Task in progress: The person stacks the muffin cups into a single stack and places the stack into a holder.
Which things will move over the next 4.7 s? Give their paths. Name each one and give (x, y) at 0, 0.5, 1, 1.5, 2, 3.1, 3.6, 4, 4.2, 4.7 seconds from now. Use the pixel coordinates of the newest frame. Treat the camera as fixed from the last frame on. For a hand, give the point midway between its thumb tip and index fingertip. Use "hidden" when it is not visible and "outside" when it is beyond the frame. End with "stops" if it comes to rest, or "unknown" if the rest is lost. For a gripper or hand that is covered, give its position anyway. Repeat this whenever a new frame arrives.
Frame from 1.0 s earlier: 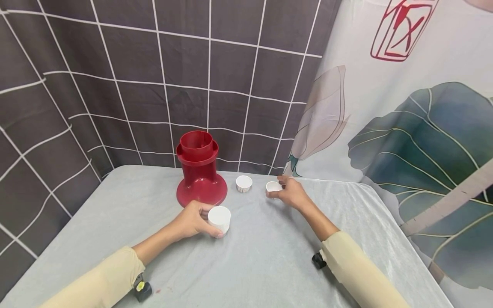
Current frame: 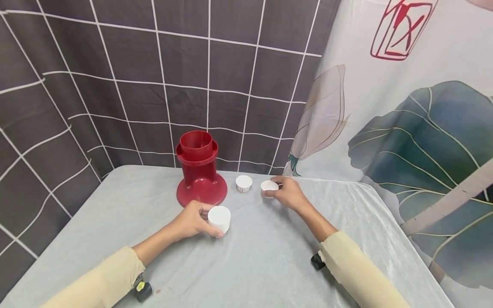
white muffin cup: (270, 187) (264, 187) (251, 191) (234, 197) (222, 205) (219, 215) stops
right hand: (272, 187) (265, 187) (251, 191) (234, 197) (222, 205) (218, 217) stops

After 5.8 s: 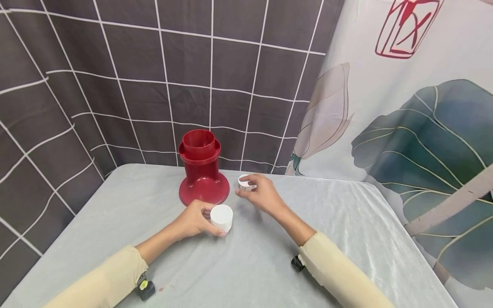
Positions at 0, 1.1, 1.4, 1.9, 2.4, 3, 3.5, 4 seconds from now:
white muffin cup: (246, 182) (246, 182) (245, 182) (245, 182) (240, 184) (231, 194) (225, 205) (221, 213)
right hand: (241, 187) (248, 179) (247, 181) (246, 181) (240, 183) (230, 194) (225, 206) (221, 214)

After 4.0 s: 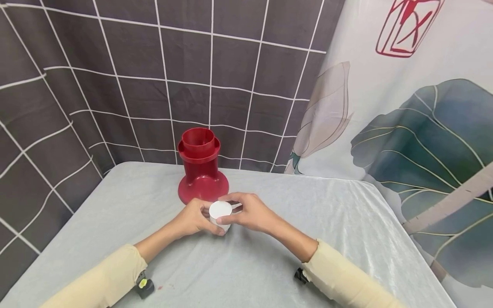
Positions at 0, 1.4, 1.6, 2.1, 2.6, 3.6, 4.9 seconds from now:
left hand: (227, 224) (226, 224) (227, 224) (227, 225) (227, 225) (227, 223) (217, 213)

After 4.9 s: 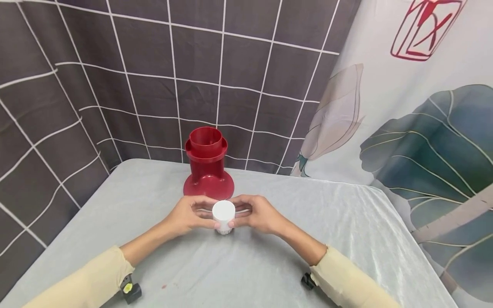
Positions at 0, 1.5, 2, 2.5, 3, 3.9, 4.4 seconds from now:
stack of white muffin cups: (224, 220) (212, 156) (209, 137) (204, 123) (204, 129) (206, 138) (207, 140)
white muffin cup: (223, 211) (213, 143) (208, 124) (203, 111) (204, 119) (206, 134) (207, 137)
left hand: (222, 214) (207, 146) (204, 125) (200, 112) (202, 119) (204, 134) (201, 131)
right hand: (230, 216) (220, 147) (216, 126) (211, 112) (211, 120) (213, 137) (219, 133)

